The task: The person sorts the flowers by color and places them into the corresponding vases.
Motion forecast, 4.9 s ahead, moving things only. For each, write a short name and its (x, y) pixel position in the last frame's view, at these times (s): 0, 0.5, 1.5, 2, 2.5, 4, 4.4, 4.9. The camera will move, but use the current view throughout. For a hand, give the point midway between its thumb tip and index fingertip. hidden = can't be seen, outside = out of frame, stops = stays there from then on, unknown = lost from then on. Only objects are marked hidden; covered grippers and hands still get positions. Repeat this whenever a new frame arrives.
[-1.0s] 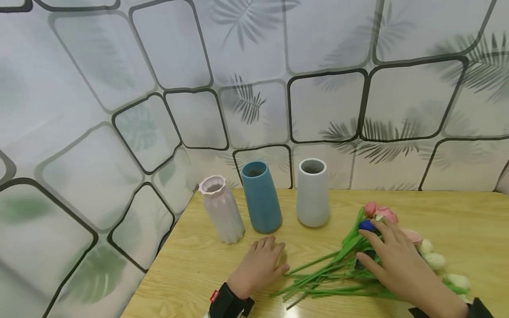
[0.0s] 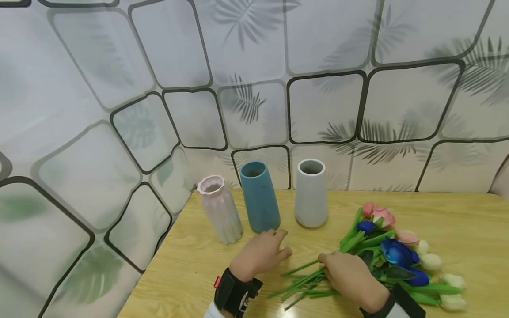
blue tulip: (344, 250) (345, 250) (333, 236) (329, 236) (345, 231) (352, 217) (349, 220) (347, 220)
left hand: (289, 241) (278, 238) (264, 235) (249, 235) (248, 220) (253, 196) stops
right hand: (324, 272) (318, 268) (333, 233) (325, 231) (332, 227) (311, 195) (305, 199) (303, 198)

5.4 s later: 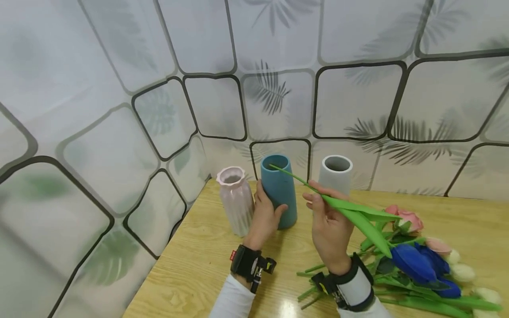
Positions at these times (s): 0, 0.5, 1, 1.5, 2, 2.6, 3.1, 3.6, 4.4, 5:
blue tulip: (354, 213) (338, 175) (311, 154) (284, 157) stops
blue tulip: hidden hidden hidden hidden hidden hidden (384, 249) (384, 249) (371, 252) (374, 242)
right hand: (314, 191) (302, 166) (287, 159) (291, 185) (289, 198) (294, 224) (311, 245) (328, 274) (323, 256) (345, 231)

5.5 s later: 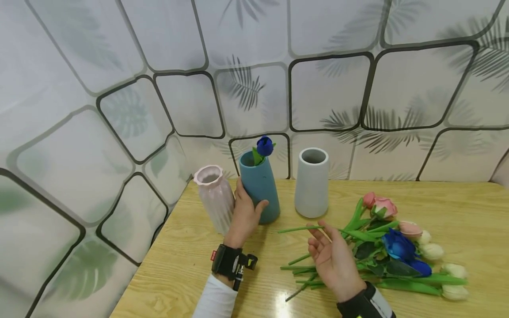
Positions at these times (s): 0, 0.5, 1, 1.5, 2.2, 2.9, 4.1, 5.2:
blue tulip: (350, 233) (350, 231) (344, 223) (341, 223) (351, 227) (340, 263) (281, 182) (255, 153)
right hand: (323, 222) (322, 219) (321, 218) (311, 222) (304, 219) (293, 214) (254, 165) (278, 207)

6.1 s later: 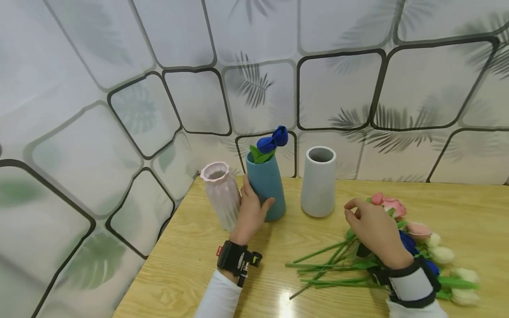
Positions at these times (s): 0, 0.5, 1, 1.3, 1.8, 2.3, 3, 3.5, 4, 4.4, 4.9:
pale pink tulip: (410, 230) (410, 230) (410, 230) (410, 230) (385, 233) (385, 233) (382, 227) (374, 228) (361, 226) (346, 225) (323, 220)
pink rose: (390, 213) (390, 213) (390, 213) (390, 213) (390, 213) (383, 218) (377, 206) (387, 216) (383, 219) (368, 219) (347, 217)
left hand: (259, 185) (259, 185) (259, 185) (259, 185) (259, 185) (257, 192) (256, 199) (248, 230) (237, 232) (219, 215) (219, 198)
right hand: (344, 209) (373, 218) (349, 232) (342, 243) (336, 247) (335, 236) (331, 213) (337, 216) (335, 220) (325, 218) (307, 224)

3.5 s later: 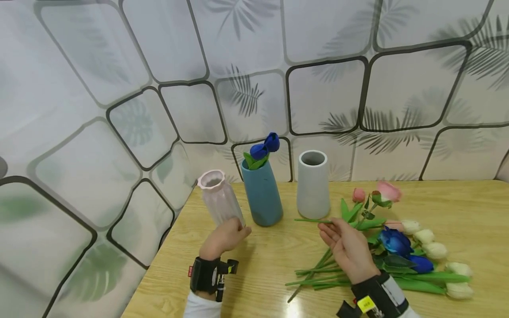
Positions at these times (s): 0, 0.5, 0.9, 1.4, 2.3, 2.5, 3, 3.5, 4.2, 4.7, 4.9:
pale pink tulip: (362, 224) (350, 224) (333, 222) (309, 217) (313, 216) (316, 215) (323, 214) (319, 230) (264, 206) (225, 182) (228, 171)
pink rose: (368, 210) (367, 215) (352, 214) (328, 211) (318, 235) stops
left hand: (245, 234) (235, 237) (217, 221) (217, 204) stops
right hand: (331, 217) (330, 221) (319, 219) (301, 225) (304, 219) (306, 218) (300, 214) (280, 212) (231, 186) (221, 185) (223, 188)

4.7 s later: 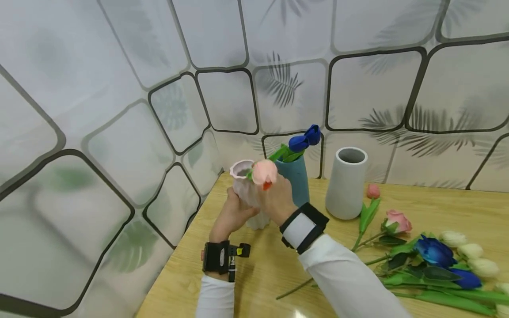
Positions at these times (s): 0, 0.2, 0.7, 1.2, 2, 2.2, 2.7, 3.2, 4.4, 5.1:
pale pink tulip: (258, 174) (260, 163) (258, 159) stops
pink rose: (366, 243) (366, 243) (366, 243) (366, 243) (366, 243) (360, 247) (359, 240) (364, 221) (357, 207) (388, 213)
left hand: (248, 196) (248, 195) (248, 196) (248, 200) (261, 221) (261, 221) (260, 221) (255, 214) (245, 203) (245, 201)
right hand: (254, 176) (254, 179) (266, 211) (297, 231) (352, 238) (352, 246) (356, 237) (358, 215) (350, 205) (345, 202)

